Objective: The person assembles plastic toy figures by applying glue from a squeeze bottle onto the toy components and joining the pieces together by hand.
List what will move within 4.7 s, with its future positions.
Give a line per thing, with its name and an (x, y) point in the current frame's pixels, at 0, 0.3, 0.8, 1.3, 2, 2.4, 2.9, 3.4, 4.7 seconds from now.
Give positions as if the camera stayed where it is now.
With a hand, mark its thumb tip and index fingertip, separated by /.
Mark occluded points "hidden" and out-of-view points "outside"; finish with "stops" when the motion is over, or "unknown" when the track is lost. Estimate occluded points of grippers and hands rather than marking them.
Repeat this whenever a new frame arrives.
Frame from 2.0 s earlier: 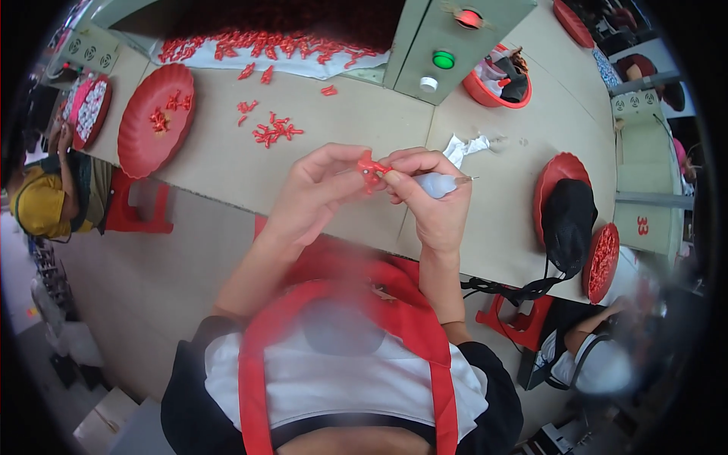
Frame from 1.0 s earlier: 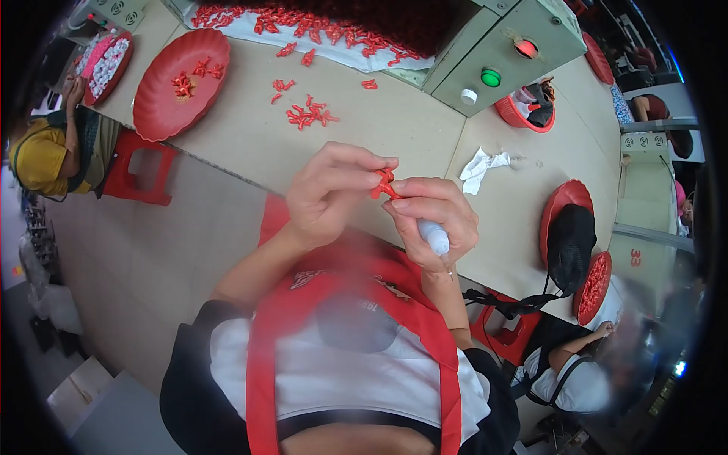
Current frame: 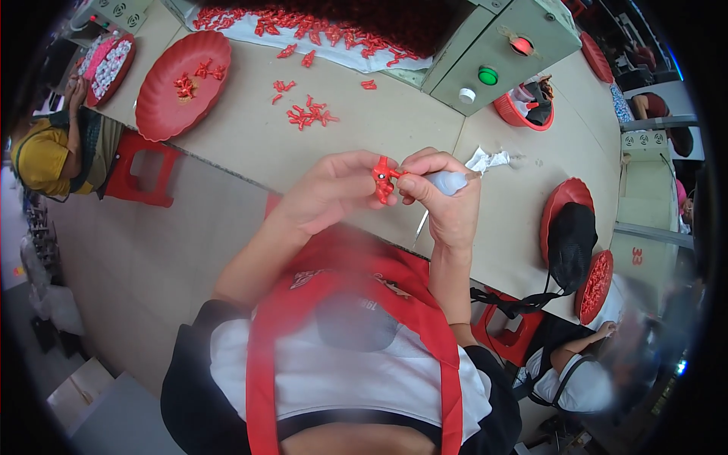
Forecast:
red plastic toy figure: (383, 180) (381, 174) (377, 170) (375, 170) (377, 164) (377, 163) (377, 163) (378, 162) (367, 149)
glue squeeze bottle: (446, 182) (443, 173) (438, 170) (433, 167) (439, 168) (436, 168) (435, 168) (434, 166) (459, 172)
left hand: (370, 180)/(389, 166) (366, 168)/(402, 167) (362, 163)/(391, 160) (360, 163)/(391, 161) (354, 158)/(388, 152) (355, 155)/(386, 149) (358, 157)/(388, 148) (365, 159)/(396, 151) (349, 144)/(367, 143)
right hand: (401, 180)/(409, 171) (400, 169)/(408, 163) (397, 165)/(404, 164) (394, 163)/(398, 165) (402, 162)/(400, 163) (402, 159)/(397, 162) (401, 159)/(397, 164) (401, 159)/(397, 164) (453, 175)/(461, 173)

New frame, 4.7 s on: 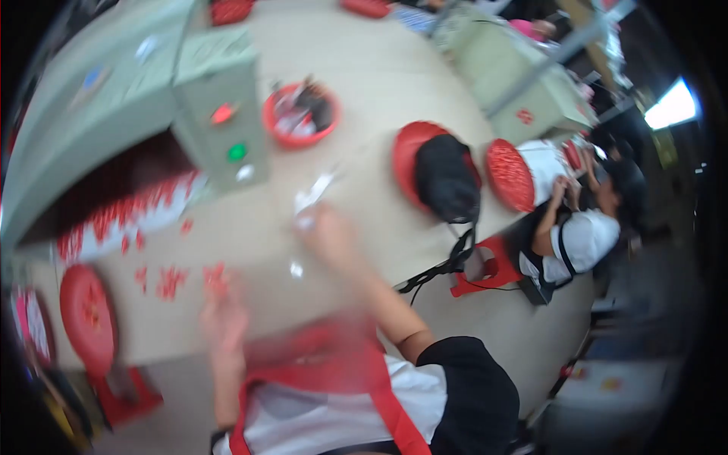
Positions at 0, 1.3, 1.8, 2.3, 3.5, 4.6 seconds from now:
red plastic toy figure: (216, 279) (273, 296) (272, 290) (256, 296) (222, 279) (223, 280)
glue squeeze bottle: (305, 222) (322, 306) (322, 259) (296, 268) (284, 315) (281, 311)
crumpled white tissue: (305, 201) (284, 260) (328, 210) stops
left hand: (202, 287)/(213, 274) (283, 303)/(271, 285) (273, 299)/(271, 275) (255, 310)/(259, 284) (230, 291)/(217, 276) (232, 292)/(218, 276)
right hand: (302, 229)/(308, 220) (307, 302)/(307, 297) (292, 273)/(289, 272) (268, 290)/(267, 290) (269, 313)/(264, 294) (263, 309)/(260, 291)

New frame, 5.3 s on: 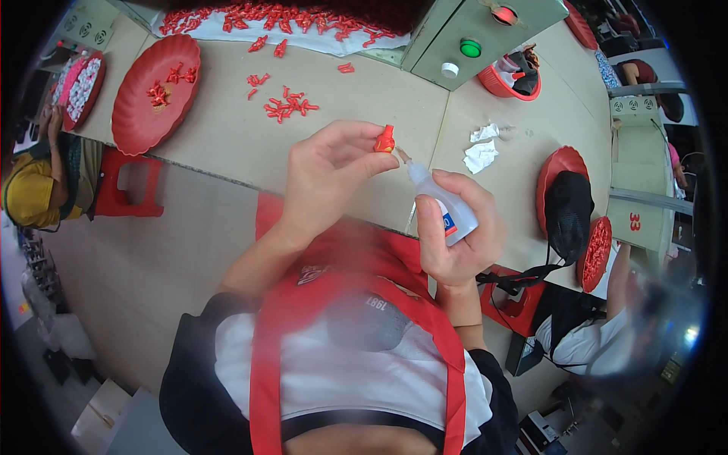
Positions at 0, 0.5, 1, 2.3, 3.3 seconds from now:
red plastic toy figure: (384, 140) (385, 141) (385, 143) (343, 141) (303, 135)
glue squeeze bottle: (446, 209) (445, 212) (448, 212) (409, 187) (383, 137)
right hand: (420, 196)/(445, 177) (416, 201)/(441, 180) (425, 199)/(444, 179) (387, 180)/(401, 158) (344, 143)/(345, 137)

